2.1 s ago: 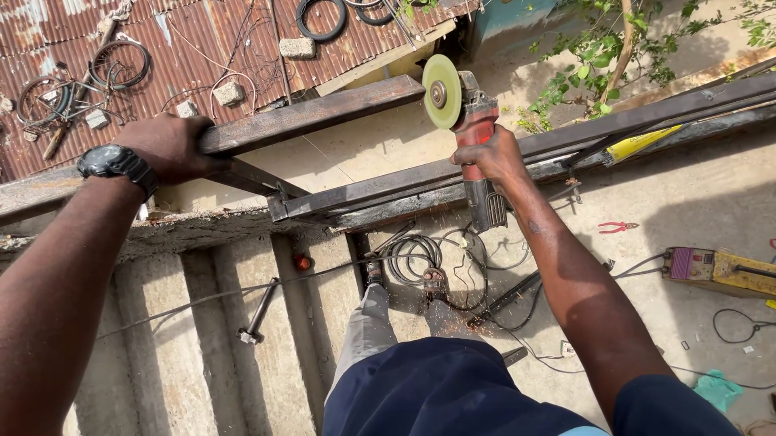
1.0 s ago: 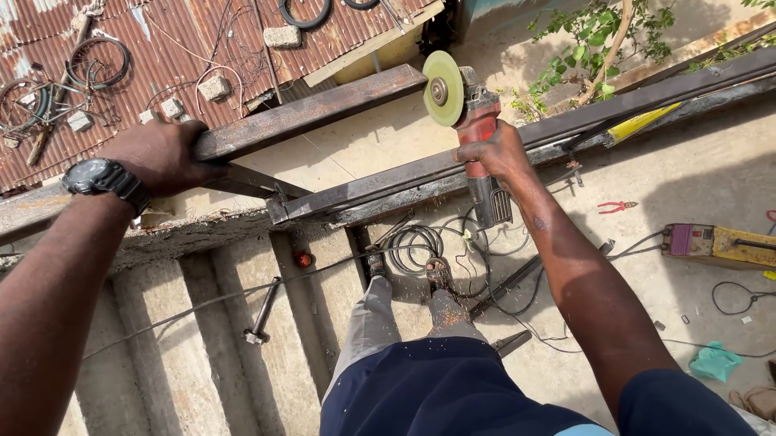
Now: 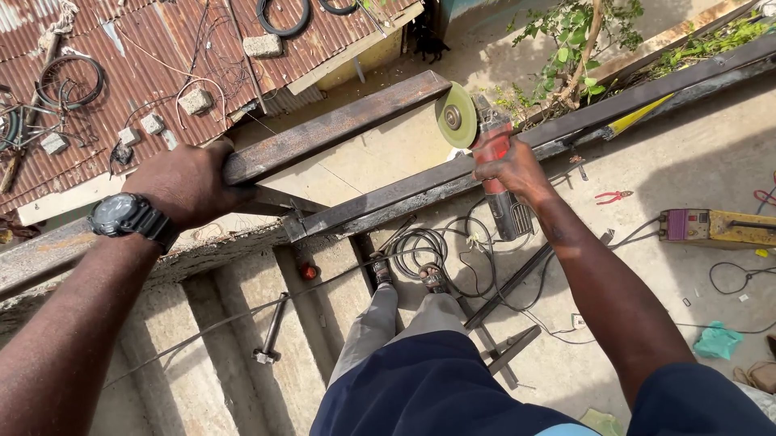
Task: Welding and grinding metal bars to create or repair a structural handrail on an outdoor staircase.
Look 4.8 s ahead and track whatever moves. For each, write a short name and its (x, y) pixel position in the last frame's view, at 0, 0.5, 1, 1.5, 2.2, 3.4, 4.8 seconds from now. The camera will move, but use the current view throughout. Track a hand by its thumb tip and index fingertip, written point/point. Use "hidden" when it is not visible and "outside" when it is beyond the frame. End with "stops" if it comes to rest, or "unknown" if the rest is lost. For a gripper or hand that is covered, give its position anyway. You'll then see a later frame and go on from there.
red angle grinder with green disc: (491, 153) (492, 152) (517, 160) (524, 119) (525, 108) (527, 97) (526, 97)
left hand: (253, 197)/(223, 171) (255, 194)/(222, 171) (260, 200)/(221, 169) (256, 196)/(217, 166) (265, 193)/(224, 158) stops
right hand: (478, 175)/(481, 150) (478, 178)/(481, 151) (502, 181)/(512, 156) (519, 149)/(528, 113) (521, 140)/(529, 100) (526, 131)/(529, 94) (527, 128)/(532, 86)

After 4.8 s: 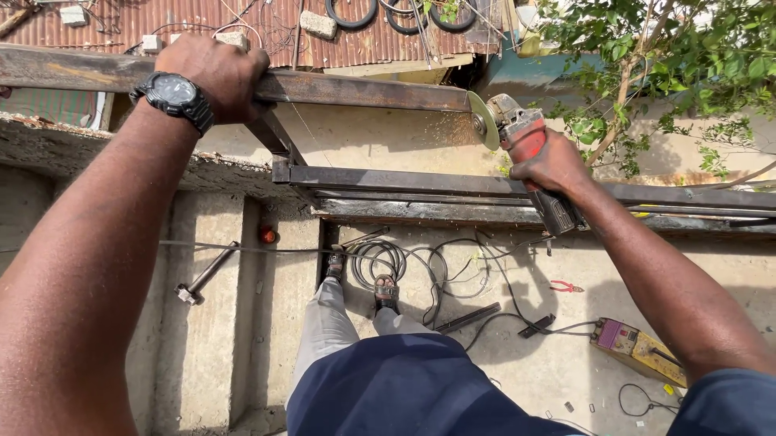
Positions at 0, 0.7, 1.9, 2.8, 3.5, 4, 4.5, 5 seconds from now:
red angle grinder with green disc: (525, 148) (527, 200) (497, 172) (452, 168) (448, 173) (452, 165) (449, 159) (452, 156)
left hand: (264, 116)/(248, 64) (282, 117)/(241, 58) (247, 122)/(193, 64) (243, 122)/(207, 77) (241, 123)/(209, 80) (242, 124)/(209, 79) (244, 125)/(205, 81) (237, 121)/(207, 74)
right hand: (515, 174)/(534, 142) (506, 219)/(531, 199) (471, 181)/(490, 173) (426, 170)/(442, 165) (423, 174)/(438, 169) (426, 163)/(449, 160) (423, 158)/(448, 158) (425, 154)/(452, 154)

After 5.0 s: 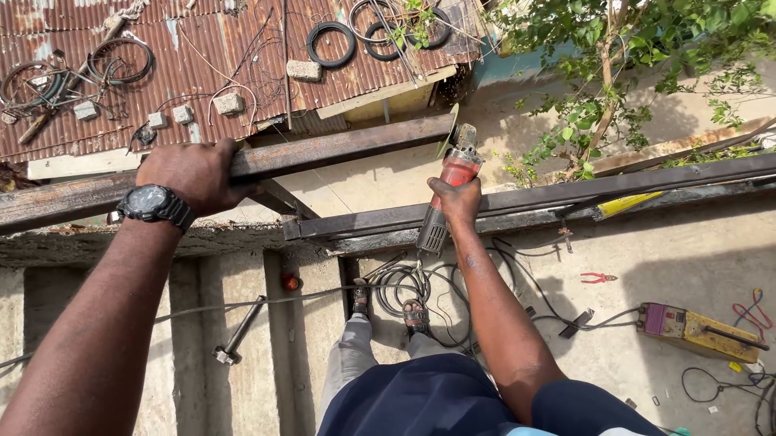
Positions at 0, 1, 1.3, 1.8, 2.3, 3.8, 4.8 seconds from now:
red angle grinder with green disc: (456, 177) (459, 175) (459, 175) (459, 187) (465, 208) (460, 195) (472, 191)
left hand: (254, 192)/(221, 156) (257, 190)/(219, 155) (256, 189)/(217, 159) (257, 190)/(221, 155) (261, 193)/(228, 152) (257, 195)/(221, 164) (235, 177)/(231, 153)
right hand: (430, 181)/(456, 174) (435, 182)/(462, 172) (435, 184)/(462, 174) (435, 195)/(463, 184) (441, 213)/(461, 200) (436, 203)/(450, 195) (453, 198)/(460, 190)

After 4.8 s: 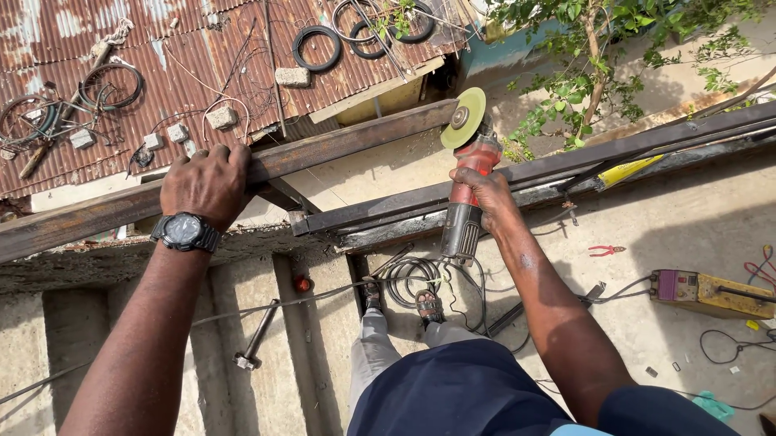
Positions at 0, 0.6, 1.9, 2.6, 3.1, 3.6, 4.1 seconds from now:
red angle grinder with green disc: (473, 167) (475, 168) (489, 156) (491, 178) (525, 228) (565, 241) (567, 233)
left hand: (241, 173)/(235, 151) (252, 178)/(235, 157) (253, 174)/(239, 161) (268, 177)/(239, 162) (268, 188)/(227, 158) (251, 194)/(211, 169) (487, 294)/(490, 242)
right hand: (455, 176)/(461, 168) (461, 178)/(464, 170) (477, 163)/(477, 156) (480, 188)/(478, 177) (513, 237)/(512, 223) (554, 245)/(549, 236) (564, 235)/(548, 229)

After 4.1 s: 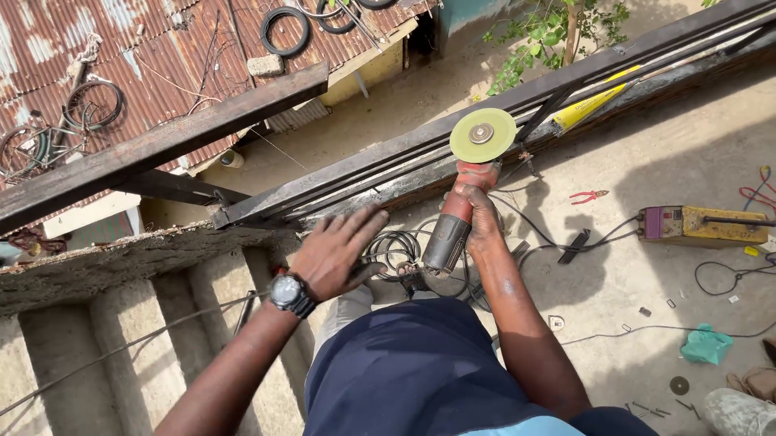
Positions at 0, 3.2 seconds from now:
red angle grinder with green disc: (469, 187) outside
left hand: (374, 262)/(369, 208) (630, 265)/(622, 251)
right hand: (461, 190)/(456, 186) outside

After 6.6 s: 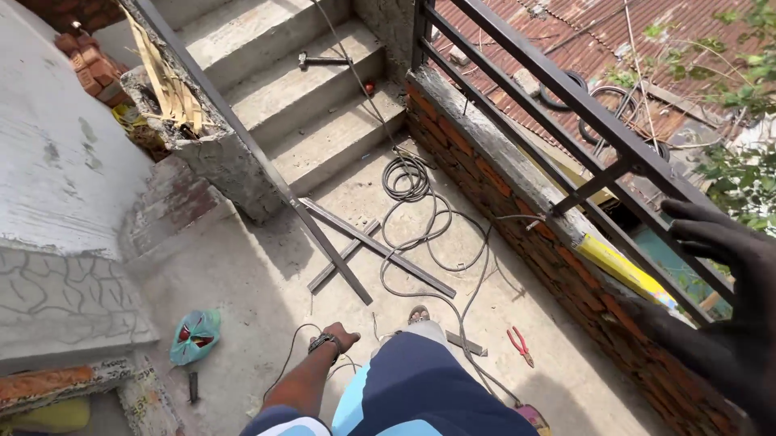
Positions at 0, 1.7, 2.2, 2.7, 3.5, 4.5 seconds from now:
long grey-black cable: (348, 61) (348, 61) (348, 61) (348, 61) outside hidden
right hand: (630, 317)/(688, 225) (495, 163)/(495, 158) (435, 129)/(436, 122) (374, 61)/(378, 47) outside unknown

